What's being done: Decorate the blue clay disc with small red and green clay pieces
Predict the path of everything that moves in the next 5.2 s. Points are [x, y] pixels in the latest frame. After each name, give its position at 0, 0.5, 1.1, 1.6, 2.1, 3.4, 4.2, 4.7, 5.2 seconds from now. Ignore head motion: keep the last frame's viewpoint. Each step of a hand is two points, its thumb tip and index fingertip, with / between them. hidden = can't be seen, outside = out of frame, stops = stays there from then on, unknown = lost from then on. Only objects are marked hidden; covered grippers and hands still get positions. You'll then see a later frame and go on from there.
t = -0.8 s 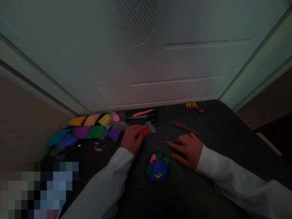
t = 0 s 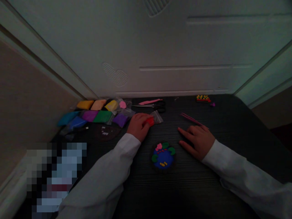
left hand: [148, 123]/[153, 117] [147, 123]/[153, 117] [148, 123]/[153, 117] [148, 123]/[153, 117] [148, 123]/[153, 116] [148, 122]/[152, 116] [148, 120]/[150, 114] [141, 118]/[143, 111] unknown
right hand: [182, 143]/[178, 130] [182, 143]/[177, 132] [182, 145]/[178, 131] [184, 141]/[181, 128] [182, 133]/[179, 132] [187, 127]/[186, 124] [183, 124]/[184, 122] [183, 126]/[182, 127] unknown

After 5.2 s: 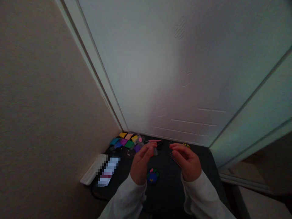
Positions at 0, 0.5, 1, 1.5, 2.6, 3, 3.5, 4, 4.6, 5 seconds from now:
small red clay piece: hidden hidden [134, 190] hidden hidden hidden hidden [100, 150] [111, 145] [116, 143]
left hand: [150, 150]/[156, 145] [179, 197]/[200, 186] [135, 197]/[138, 192] [97, 175]/[98, 170] [69, 189]/[69, 179] [76, 180]/[74, 174] [95, 157]/[96, 155] [100, 156]/[104, 153] [112, 152]/[117, 143] [111, 146]/[113, 141]
right hand: [173, 153]/[173, 151] [191, 192]/[205, 193] [138, 193]/[131, 193] [99, 191]/[93, 173] [76, 174]/[66, 172] [82, 170]/[71, 167] [101, 154]/[89, 152] [104, 150]/[95, 146] [118, 151]/[108, 141] [121, 148]/[114, 142]

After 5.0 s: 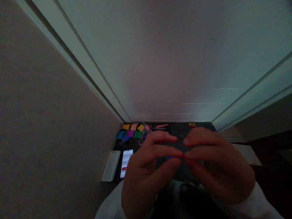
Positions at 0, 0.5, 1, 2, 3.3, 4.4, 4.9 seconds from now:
small red clay piece: [183, 156] [185, 159] [184, 160] [188, 165] [187, 158] [188, 160] [188, 160]
left hand: [174, 161]/[181, 156] [174, 162]/[171, 165] [175, 166]/[172, 175] [181, 166]/[181, 164] [174, 172]/[186, 157] [178, 180]/[189, 159] [179, 180]/[190, 160]
right hand: [190, 161]/[187, 159] [189, 162]/[187, 159] [189, 163]/[186, 161] [191, 167]/[189, 164] [192, 163]/[192, 153] [189, 164]/[188, 151] [188, 164]/[188, 148]

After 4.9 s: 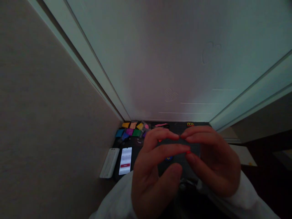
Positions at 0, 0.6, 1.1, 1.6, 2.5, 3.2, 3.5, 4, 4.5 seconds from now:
small red clay piece: [188, 152] [187, 152] [186, 152] [187, 153] hidden [180, 151] [180, 153] [179, 153] [182, 154]
left hand: [180, 168]/[190, 151] [179, 167]/[189, 150] [177, 167]/[187, 150] [179, 165]/[189, 150] [176, 156]/[186, 146] [177, 151]/[180, 152] [176, 154]/[180, 153] [174, 155]/[178, 154] [174, 157]/[180, 152]
right hand: [188, 157]/[189, 141] [186, 157]/[187, 140] [185, 159]/[185, 140] [185, 157]/[185, 139] [188, 159]/[187, 156] [184, 156]/[182, 152] [183, 158]/[182, 154] [182, 160]/[183, 153] [186, 158]/[186, 153]

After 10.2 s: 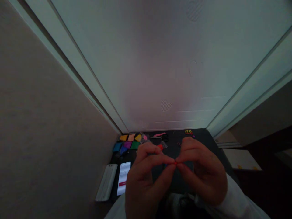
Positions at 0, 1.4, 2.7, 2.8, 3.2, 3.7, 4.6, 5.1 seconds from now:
small red clay piece: [176, 163] [176, 168] [168, 171] [169, 171] [169, 168] [167, 166] [167, 162] [168, 163]
left hand: [170, 167]/[173, 163] [170, 171]/[173, 169] [162, 169]/[162, 170] [164, 169]/[164, 170] [165, 166]/[165, 166] [162, 162]/[162, 163] [162, 165]/[164, 163] [164, 166]/[165, 163]
right hand: [181, 167]/[176, 164] [182, 171]/[178, 171] [173, 175]/[169, 174] [174, 175]/[169, 174] [174, 173]/[170, 170] [171, 170]/[168, 167] [171, 166]/[168, 163] [173, 169]/[169, 164]

